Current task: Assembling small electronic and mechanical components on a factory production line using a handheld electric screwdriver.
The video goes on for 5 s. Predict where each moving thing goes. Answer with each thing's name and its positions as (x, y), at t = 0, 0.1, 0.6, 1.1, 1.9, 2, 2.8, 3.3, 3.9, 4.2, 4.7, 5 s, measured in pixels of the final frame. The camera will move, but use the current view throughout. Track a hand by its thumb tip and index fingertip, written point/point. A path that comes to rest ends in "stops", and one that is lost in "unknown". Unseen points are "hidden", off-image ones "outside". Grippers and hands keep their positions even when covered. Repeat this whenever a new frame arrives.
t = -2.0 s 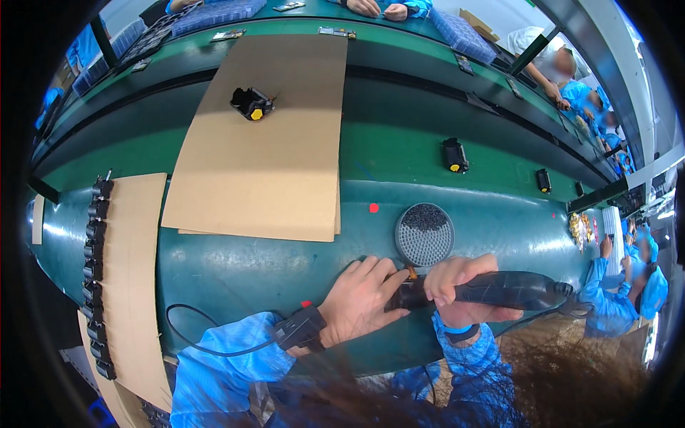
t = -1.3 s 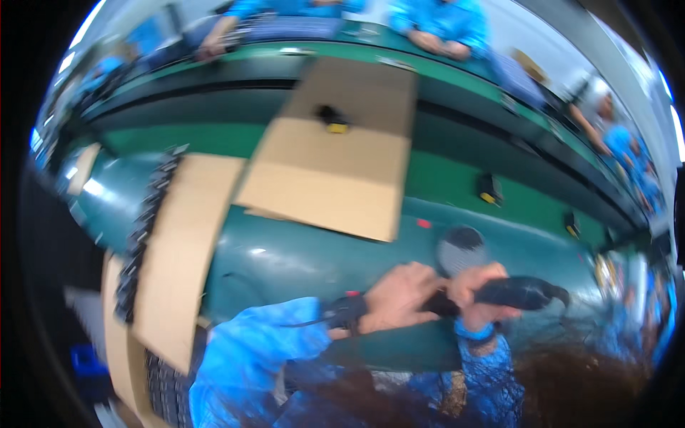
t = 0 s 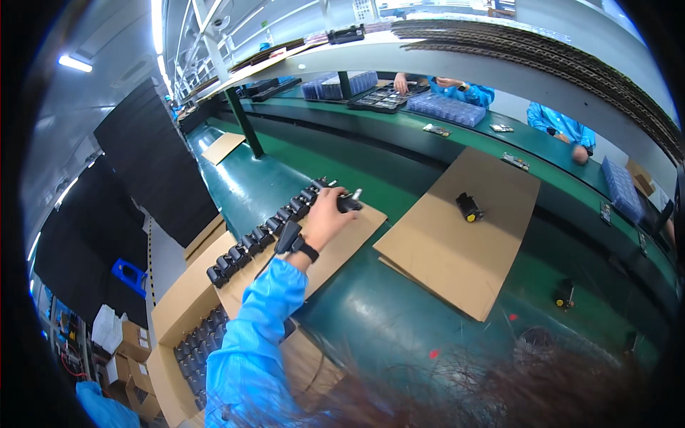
black electric screwdriver: hidden hidden hidden (586, 361) (591, 361) (591, 362) (594, 363) (583, 357) (580, 353) (577, 354) (573, 387) (571, 385)
black plastic housing with yellow cap: (347, 203) (340, 206) (333, 197) (339, 198) stops
black plastic housing with yellow cap: (563, 294) (563, 294) (563, 294) (563, 294) (533, 356) (531, 365) (516, 381) (511, 377) stops
left hand: (356, 215)/(342, 192) (345, 214)/(336, 196) (339, 204)/(328, 191) (513, 275)/(535, 253) (500, 374)/(515, 339) (498, 383)/(514, 349) (482, 398)/(504, 372) stops
right hand: (608, 406)/(599, 375) (607, 404)/(598, 372) (604, 401)/(591, 377) (585, 362)/(574, 351) (590, 361)/(576, 351) (590, 362)/(576, 352) (597, 364)/(584, 350) (591, 380)/(569, 345) (587, 372)/(566, 342) (581, 374)/(559, 343) (581, 420)/(563, 375) (580, 415)/(558, 373)

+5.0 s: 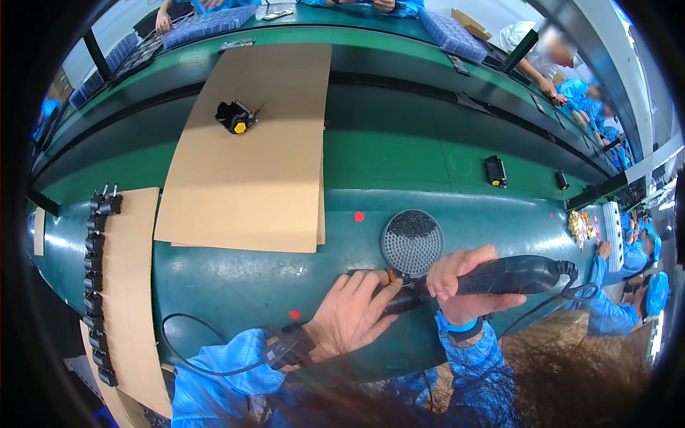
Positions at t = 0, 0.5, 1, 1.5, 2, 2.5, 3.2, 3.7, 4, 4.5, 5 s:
black electric screwdriver: (495, 277) (491, 278) (496, 279) (485, 287) (492, 264) (486, 235) (490, 242) (477, 288) (475, 292) (473, 282) (530, 267)
black plastic housing with yellow cap: (400, 297) (401, 297) (401, 297) (400, 298) (404, 296) (399, 297) (395, 296) (391, 298) (391, 300) (393, 298) (327, 313)
right hand: (532, 308)/(466, 268) (530, 309)/(463, 269) (531, 311)/(467, 269) (510, 322)/(448, 281) (523, 293)/(464, 250) (460, 224)/(464, 221) (480, 229)/(474, 229) (456, 291)/(452, 276) (443, 296)/(446, 282) (428, 282)/(436, 279) (546, 254)/(532, 256)

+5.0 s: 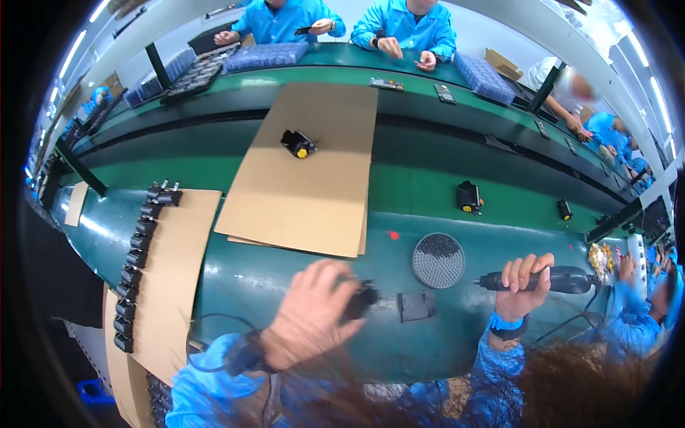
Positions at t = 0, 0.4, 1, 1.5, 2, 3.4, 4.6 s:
black electric screwdriver: (535, 280) (533, 276) (533, 277) (533, 277) (514, 257) (514, 260) (494, 256)
black plastic housing with yellow cap: (359, 300) (336, 307) hidden hidden (165, 213) stops
black plastic housing with yellow cap: (468, 197) (468, 197) (468, 197) (468, 197) (453, 199) (428, 301) (423, 301)
left hand: (356, 321)/(357, 288) (333, 333)/(352, 308) (174, 225)/(158, 212) (204, 200)/(191, 174) (427, 196)/(457, 189) (407, 327)/(417, 291) (408, 327)/(418, 290)

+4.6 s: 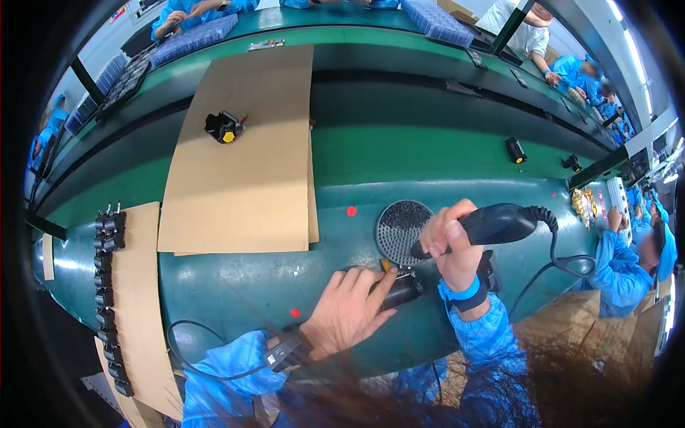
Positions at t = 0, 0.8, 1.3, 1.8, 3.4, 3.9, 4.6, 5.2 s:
black electric screwdriver: (479, 229) (486, 266) (484, 268) (481, 269) (474, 231) (494, 261) (466, 282) (457, 283)
black plastic housing with yellow cap: (399, 290) (397, 292) (397, 292) hidden hidden (396, 292) (390, 294) (387, 298)
right hand: (449, 223)/(450, 224) (477, 273)/(462, 256) (470, 278)/(459, 258) (469, 278)/(455, 263) (445, 223)/(454, 222) (491, 256)/(485, 248) (424, 287)/(431, 276) (401, 287)/(416, 280)

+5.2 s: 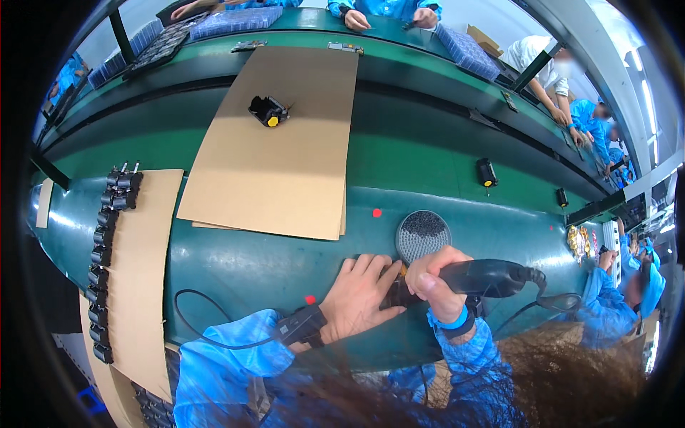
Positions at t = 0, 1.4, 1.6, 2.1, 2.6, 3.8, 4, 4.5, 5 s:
black electric screwdriver: (471, 278) (520, 252) (522, 252) (518, 254) (508, 241) (514, 243) (516, 245) (526, 250) (495, 235)
black plastic housing with yellow cap: (400, 292) (135, 243) (125, 233) (122, 221) stops
black plastic housing with yellow cap: (486, 172) (486, 172) (486, 172) (486, 172) (486, 172) (440, 290) (439, 289) (429, 289) (415, 287)
left hand: (400, 307)/(398, 263) (149, 251)/(130, 227) (135, 242)/(117, 222) (132, 228)/(117, 210) (323, 178)/(328, 138) (399, 307)/(407, 272) (399, 306)/(410, 271) (394, 312)/(404, 274) (392, 315)/(400, 284)
right hand: (424, 277)/(436, 273) (528, 235)/(520, 243) (529, 236)/(521, 244) (526, 235)/(518, 240) (489, 235)/(492, 234) (493, 234)/(495, 236) (495, 236)/(497, 237) (509, 239)/(510, 237) (469, 225)/(471, 225)

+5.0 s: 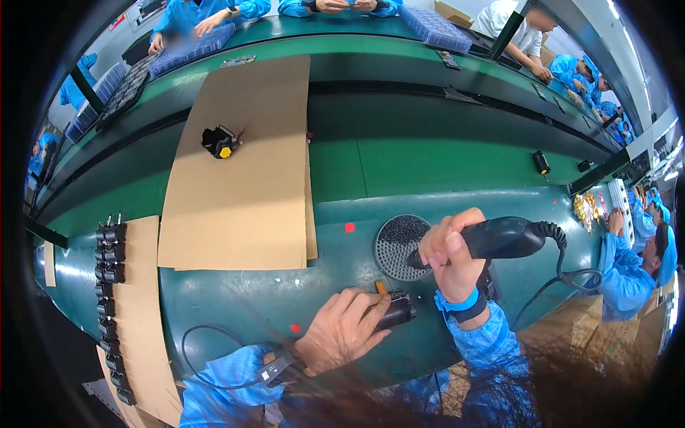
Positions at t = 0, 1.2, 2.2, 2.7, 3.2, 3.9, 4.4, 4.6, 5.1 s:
black electric screwdriver: (482, 241) (468, 239) (477, 298) (473, 297) (486, 252) (483, 248) (469, 308) (465, 308) (449, 308)
black plastic housing with yellow cap: (395, 310) (393, 312) (391, 310) (392, 309) (388, 309) (389, 310) (386, 311) stops
left hand: (384, 333)/(386, 301) (385, 331)/(387, 300) (384, 329)/(386, 293) (385, 328)/(388, 291) (384, 328)/(388, 293) (385, 326)/(382, 289) (387, 328)/(377, 287) unknown
right hand: (447, 235)/(452, 232) (430, 236)/(440, 233) (448, 304)/(450, 289) (420, 297)/(437, 292) (467, 242)/(474, 241) (458, 235)/(468, 238) (445, 312)/(446, 298) (429, 311)/(434, 297) (397, 310)/(415, 305)

